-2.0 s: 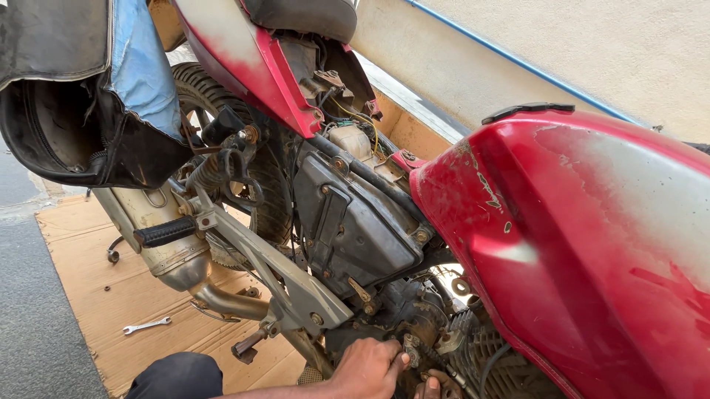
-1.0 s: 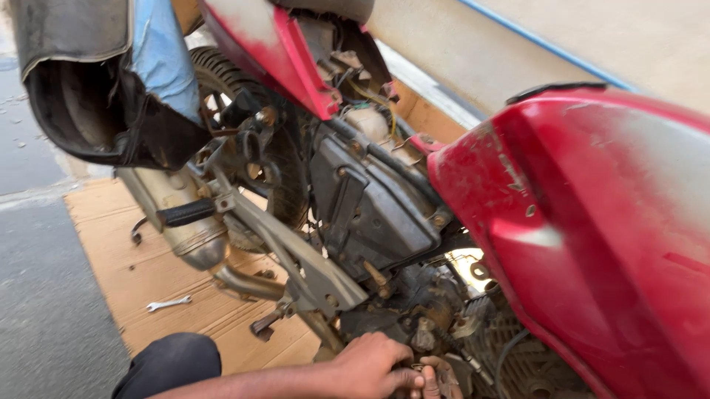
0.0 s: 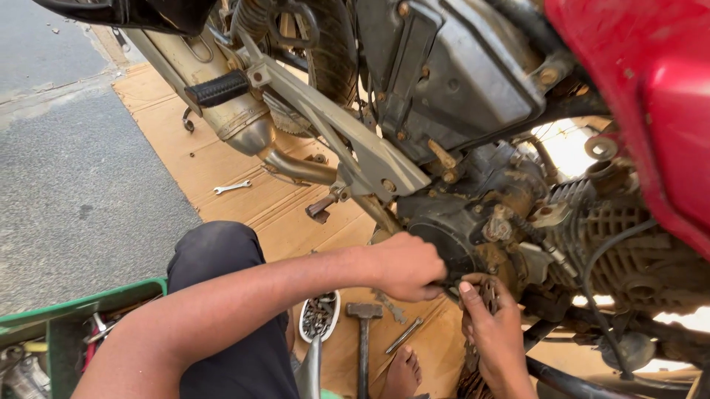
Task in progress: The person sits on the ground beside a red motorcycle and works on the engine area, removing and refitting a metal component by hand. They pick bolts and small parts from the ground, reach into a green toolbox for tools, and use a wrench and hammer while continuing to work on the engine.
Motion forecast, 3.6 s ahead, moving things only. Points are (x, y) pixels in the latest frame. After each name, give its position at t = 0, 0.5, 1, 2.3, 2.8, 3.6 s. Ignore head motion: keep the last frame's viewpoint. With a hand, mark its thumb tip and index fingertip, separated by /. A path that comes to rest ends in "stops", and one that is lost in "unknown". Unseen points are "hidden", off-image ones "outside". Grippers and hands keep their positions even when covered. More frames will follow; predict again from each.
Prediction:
rusty flat multi-hole spanner: (479, 305) (473, 302) (445, 332) (477, 261) (463, 272) (472, 271)
left hand: (432, 297)/(415, 282) (456, 304)/(456, 271) (436, 293)/(449, 276) (472, 235)/(468, 221) (466, 246)/(466, 230) (472, 251)/(464, 240)
right hand: (464, 283)/(462, 283) (456, 292)/(461, 279) (439, 293)/(433, 288) (467, 280)/(459, 272) (450, 279)/(449, 273) (460, 292)/(459, 279)

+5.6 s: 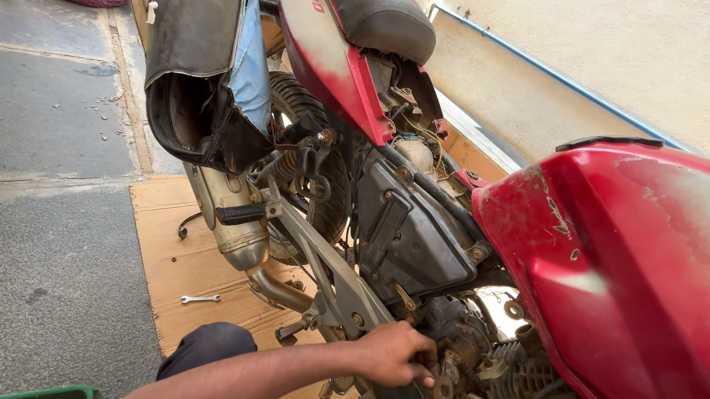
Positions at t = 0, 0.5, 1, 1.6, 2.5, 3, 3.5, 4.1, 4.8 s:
rusty flat multi-hole spanner: hidden hidden outside (438, 384) (437, 383) (436, 380) outside (483, 380) (492, 352)
left hand: (432, 384)/(430, 367) outside/(423, 376) outside/(432, 388) (434, 366)/(429, 364) (433, 368)/(432, 352) (433, 361)/(434, 348) (445, 366)/(440, 351) (440, 364)/(442, 350) (443, 364)/(444, 347)

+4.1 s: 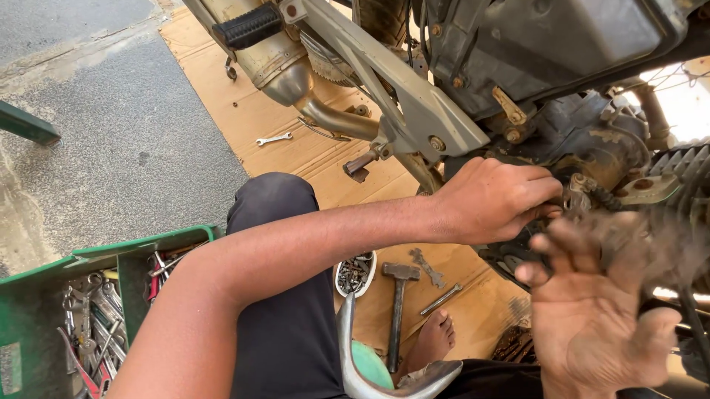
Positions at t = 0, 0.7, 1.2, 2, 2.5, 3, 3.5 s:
rusty flat multi-hole spanner: (643, 238) (667, 196) (625, 195) (631, 260) (557, 242) (530, 250) (518, 247)
left hand: (549, 216)/(553, 197) (555, 216)/(558, 193) (559, 205)/(556, 179) (552, 193)/(576, 168) (561, 208)/(597, 177) (562, 214)/(597, 180) (551, 222)/(560, 191)
right hand: (666, 309)/(617, 228) (583, 263)/(621, 195) (560, 257)/(586, 200) (694, 322)/(598, 208) (543, 260)/(549, 249) (518, 260)/(516, 258) (504, 260)/(509, 257)

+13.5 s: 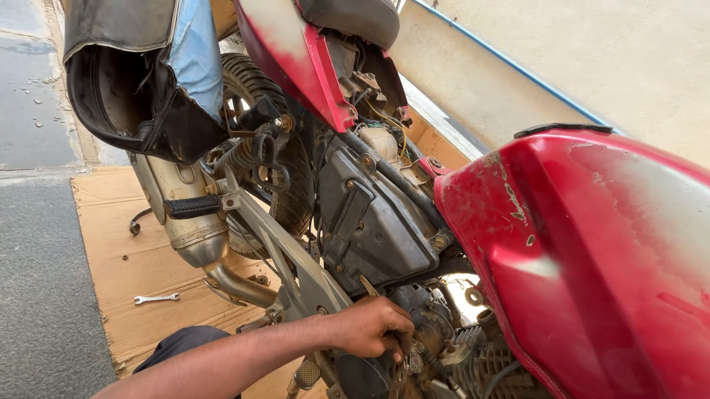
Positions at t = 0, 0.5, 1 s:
left hand: (401, 355)/(404, 353) (403, 367)/(404, 352) (407, 383)/(398, 350)

